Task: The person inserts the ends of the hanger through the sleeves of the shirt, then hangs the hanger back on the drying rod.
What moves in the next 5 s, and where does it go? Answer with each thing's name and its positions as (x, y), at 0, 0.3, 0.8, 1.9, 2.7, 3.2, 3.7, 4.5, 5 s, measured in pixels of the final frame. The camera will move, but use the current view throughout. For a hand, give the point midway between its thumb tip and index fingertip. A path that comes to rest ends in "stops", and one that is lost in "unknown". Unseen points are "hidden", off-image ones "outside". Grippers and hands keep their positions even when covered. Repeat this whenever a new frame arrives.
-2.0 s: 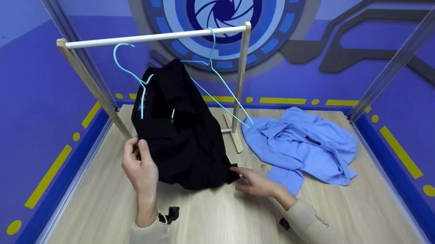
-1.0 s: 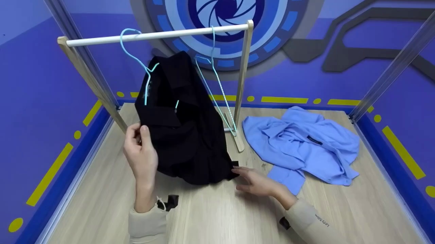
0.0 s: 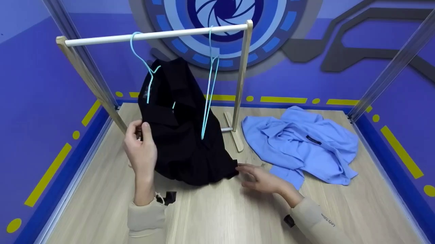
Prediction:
left hand: (150, 126) (148, 127) (146, 128) (142, 134) (166, 142) (173, 145) (184, 149) (212, 162) (220, 169)
right hand: (241, 177) (248, 173) (264, 162) (294, 147) (308, 142) (308, 146) (301, 153) (300, 154) (301, 161)

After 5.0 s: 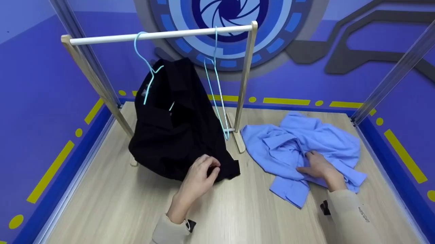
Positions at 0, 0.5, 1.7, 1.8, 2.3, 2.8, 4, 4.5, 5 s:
light blue shirt: (303, 152) (303, 153) (304, 157) (304, 158) (299, 160) (289, 158) (277, 156) stops
left hand: (222, 170) (225, 170) (230, 172) (230, 172) (231, 174) (234, 174) (249, 162) (249, 160) (246, 157)
right hand: (302, 163) (303, 166) (298, 166) (298, 167) (293, 170) (282, 169) (268, 165) (265, 164) (263, 165)

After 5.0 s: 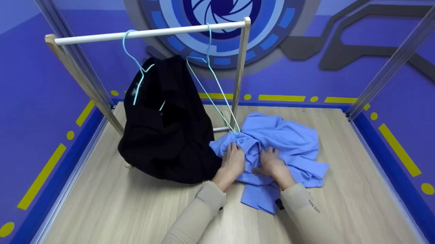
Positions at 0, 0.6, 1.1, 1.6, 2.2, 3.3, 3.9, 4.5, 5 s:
left hand: (243, 156) (243, 157) (240, 157) (240, 155) (242, 157) (248, 147) (250, 144) (247, 142) (244, 142)
right hand: (259, 163) (260, 161) (267, 159) (276, 158) (280, 150) (274, 139) (271, 140) (274, 150) (290, 154)

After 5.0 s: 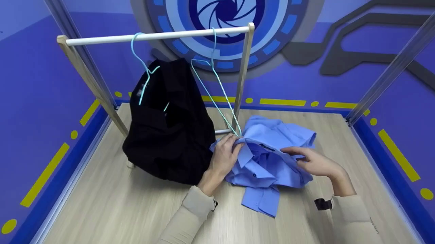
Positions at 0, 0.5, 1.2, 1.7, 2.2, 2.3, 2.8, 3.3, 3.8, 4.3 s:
left hand: (245, 144) (243, 142) (241, 141) (239, 140) (238, 139) (237, 139) (238, 140) (240, 144) (236, 144) (232, 141)
right hand: (291, 157) (288, 160) (272, 168) (267, 171) (273, 162) (274, 159) (277, 150) (283, 143) (288, 140) (290, 137)

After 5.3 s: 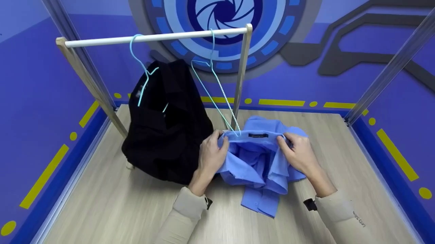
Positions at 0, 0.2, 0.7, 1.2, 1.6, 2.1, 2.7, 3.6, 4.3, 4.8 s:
teal wire hanger: (213, 83) (213, 83) (213, 83) (213, 83) (213, 83) (213, 83) (213, 83) (211, 83) (207, 82) (203, 81)
left hand: (228, 139) (228, 139) (227, 139) (225, 138) (225, 137) (223, 122) (233, 110) (224, 110) (214, 113) (205, 112)

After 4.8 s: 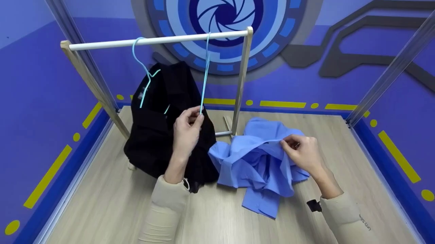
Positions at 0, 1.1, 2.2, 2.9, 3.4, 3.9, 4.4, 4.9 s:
teal wire hanger: (205, 83) (206, 82) (199, 94) (196, 104) (195, 111) (199, 118) (201, 121) (204, 124)
left hand: (206, 114) (194, 112) (183, 125) (177, 131) (175, 135) (173, 138) (171, 141) (171, 142)

